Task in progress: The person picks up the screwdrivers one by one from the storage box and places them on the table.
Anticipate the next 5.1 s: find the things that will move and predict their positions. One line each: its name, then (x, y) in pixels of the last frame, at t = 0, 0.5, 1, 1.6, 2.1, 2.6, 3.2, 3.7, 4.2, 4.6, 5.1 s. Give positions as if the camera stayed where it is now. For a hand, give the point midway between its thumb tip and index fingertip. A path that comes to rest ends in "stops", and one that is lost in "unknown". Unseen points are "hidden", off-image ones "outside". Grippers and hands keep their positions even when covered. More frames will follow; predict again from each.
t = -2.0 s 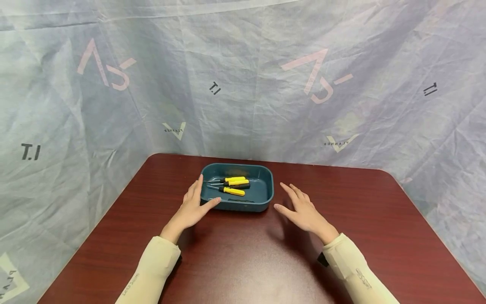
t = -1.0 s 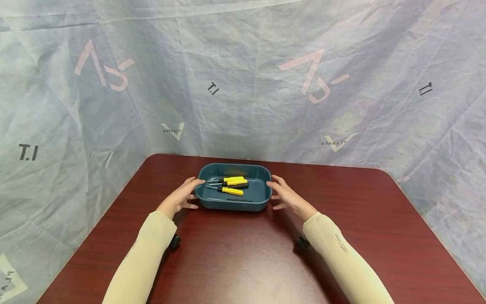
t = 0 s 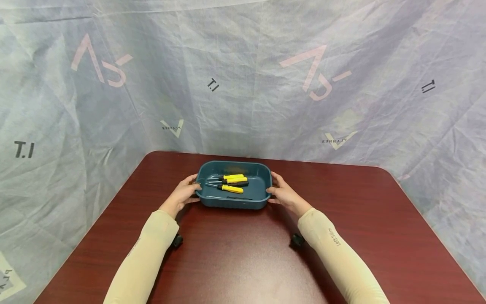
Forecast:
teal plastic storage box: (234, 185) (236, 186) (240, 187) (247, 190) (253, 193) (258, 196) (263, 200) (266, 203) (268, 206) (269, 208) (270, 211)
left hand: (201, 181) (202, 183) (206, 185) (213, 188) (219, 190) (224, 193) (228, 198) (230, 200) (231, 203) (232, 205) (233, 209)
right hand: (270, 181) (272, 182) (277, 184) (285, 186) (291, 189) (297, 192) (303, 197) (306, 201) (308, 204) (310, 207) (311, 210)

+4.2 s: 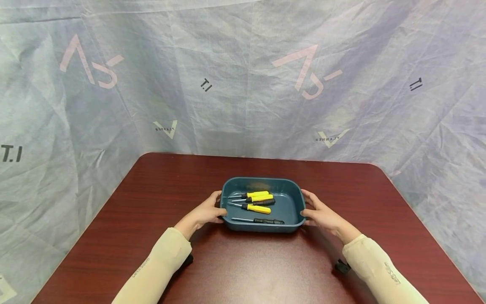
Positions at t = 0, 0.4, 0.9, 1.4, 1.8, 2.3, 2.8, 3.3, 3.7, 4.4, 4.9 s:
teal plastic storage box: (263, 204) (264, 207) (265, 210) (266, 212) stops
right hand: (302, 201) (304, 204) (305, 207) (307, 211) (307, 211) (306, 206) (305, 200) (292, 197) (277, 199) (263, 199) (257, 201)

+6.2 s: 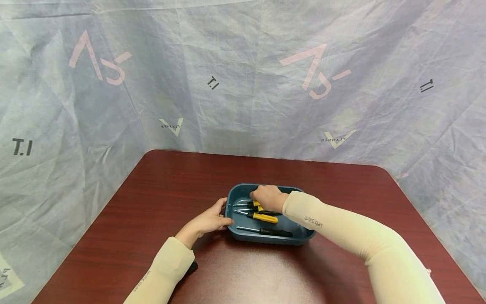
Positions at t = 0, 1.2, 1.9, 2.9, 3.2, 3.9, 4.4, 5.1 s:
yellow-handled screwdriver: (257, 203) (258, 204) (257, 202) (257, 198) (259, 196) (264, 191) (272, 188) (285, 183)
right hand: (256, 204) (257, 206) (254, 204) (259, 199) (261, 197) (266, 192) (273, 190) (288, 185)

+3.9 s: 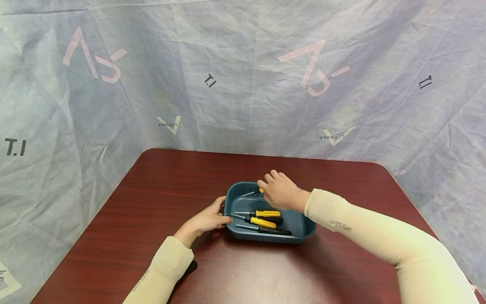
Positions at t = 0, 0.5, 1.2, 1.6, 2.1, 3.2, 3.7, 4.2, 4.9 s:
yellow-handled screwdriver: (263, 190) (271, 187) (284, 182) (295, 178) (307, 176) (326, 186) (328, 196) (329, 203) (328, 207)
right hand: (265, 191) (272, 188) (287, 184) (297, 182) (310, 178) (329, 188) (331, 197) (331, 203) (330, 207)

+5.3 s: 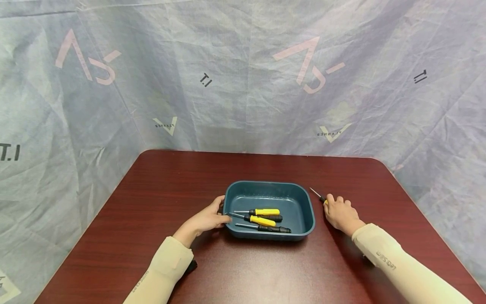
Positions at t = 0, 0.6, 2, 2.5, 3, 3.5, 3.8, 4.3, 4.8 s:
right hand: (328, 204) (328, 205) (321, 184) (314, 179) (302, 177) (291, 179) (282, 181) (273, 186) (265, 189)

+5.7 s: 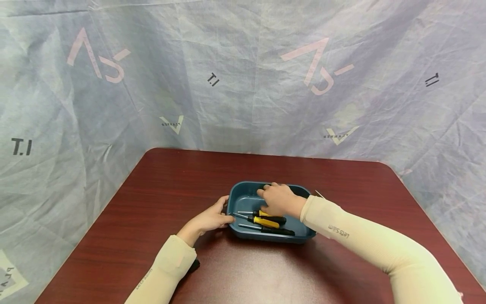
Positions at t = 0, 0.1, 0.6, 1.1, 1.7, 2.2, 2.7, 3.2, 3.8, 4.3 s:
yellow-handled screwdriver: (264, 214) (264, 214) (264, 214) (261, 212) (261, 209) (261, 209) (260, 204) (260, 200) (261, 196) (265, 191)
right hand: (261, 203) (260, 203) (258, 208) (259, 211) (258, 209) (257, 208) (257, 205) (258, 202) (259, 197) (265, 192)

